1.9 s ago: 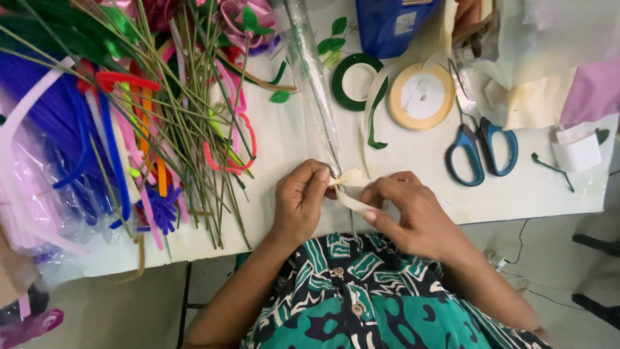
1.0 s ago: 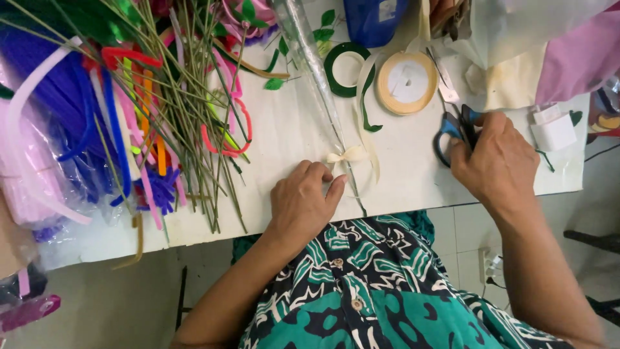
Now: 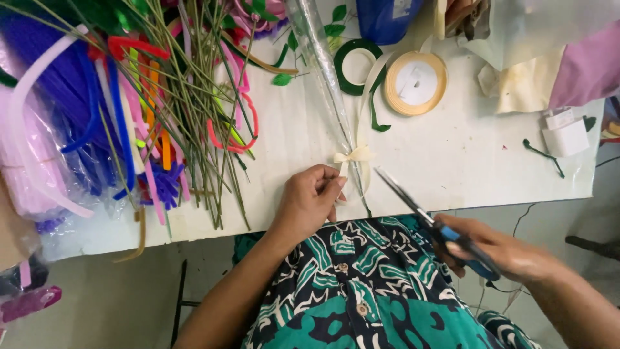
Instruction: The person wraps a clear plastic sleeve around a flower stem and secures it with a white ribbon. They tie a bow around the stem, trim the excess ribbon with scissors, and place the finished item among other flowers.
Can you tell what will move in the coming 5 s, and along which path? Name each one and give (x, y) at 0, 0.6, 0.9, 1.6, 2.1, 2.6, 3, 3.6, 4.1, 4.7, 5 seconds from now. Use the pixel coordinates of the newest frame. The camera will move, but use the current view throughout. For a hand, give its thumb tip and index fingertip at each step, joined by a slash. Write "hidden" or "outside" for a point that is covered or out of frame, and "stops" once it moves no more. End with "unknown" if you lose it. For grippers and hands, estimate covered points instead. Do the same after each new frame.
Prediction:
blue-handled scissors: (436, 226) (393, 222) (381, 220) (372, 213) (373, 212) (372, 213) (372, 212) (370, 210) (368, 206) (464, 166) (491, 124)
left hand: (343, 180)/(342, 184) (343, 183)/(345, 191) (339, 186)/(344, 193) (339, 187)/(345, 194) (339, 186)/(343, 196) (340, 191)/(343, 197) (341, 189)/(343, 198) (339, 190)/(343, 197) (340, 189)/(344, 195) (352, 198)/(355, 181) (333, 129)/(313, 112)
right hand: (454, 250)/(439, 260) (405, 241)/(383, 238) (388, 237)/(382, 249) (378, 230)/(379, 243) (376, 229)/(386, 243) (374, 228)/(384, 241) (377, 231)/(388, 243) (371, 228)/(389, 240) (371, 226)/(388, 239) (456, 186)/(468, 190) (478, 138)/(515, 147)

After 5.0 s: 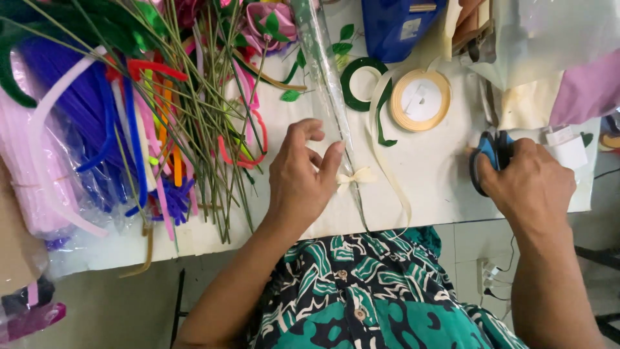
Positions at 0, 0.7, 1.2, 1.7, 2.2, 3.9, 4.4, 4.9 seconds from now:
pink flower in clear plastic sleeve: (325, 78) (325, 73) (247, 74) (200, 85) (112, 88) hidden hidden hidden
cream satin ribbon: (356, 177) (379, 187) (371, 181) (352, 184) (333, 178) hidden hidden hidden
left hand: (342, 148)/(322, 131) (363, 140)/(312, 86) (295, 77)/(279, 47) (235, 72)/(207, 19) (154, 72)/(106, 26) unknown
right hand: (480, 154)/(515, 163) (431, 192)/(429, 171) (379, 184)/(374, 191) (361, 171)/(339, 186) (348, 180)/(355, 186) (321, 151)/(301, 153) (319, 156)/(301, 158) (318, 157)/(303, 160)

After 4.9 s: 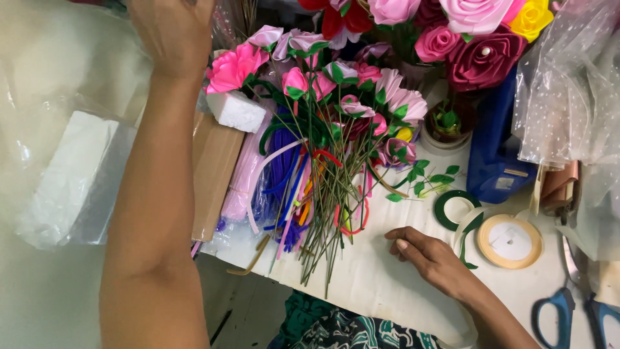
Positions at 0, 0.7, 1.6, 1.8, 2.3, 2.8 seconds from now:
left hand: outside (222, 22)/(209, 17) (232, 42)/(195, 1) (229, 42)/(196, 11) (214, 22)/(200, 28) (227, 45)/(207, 53)

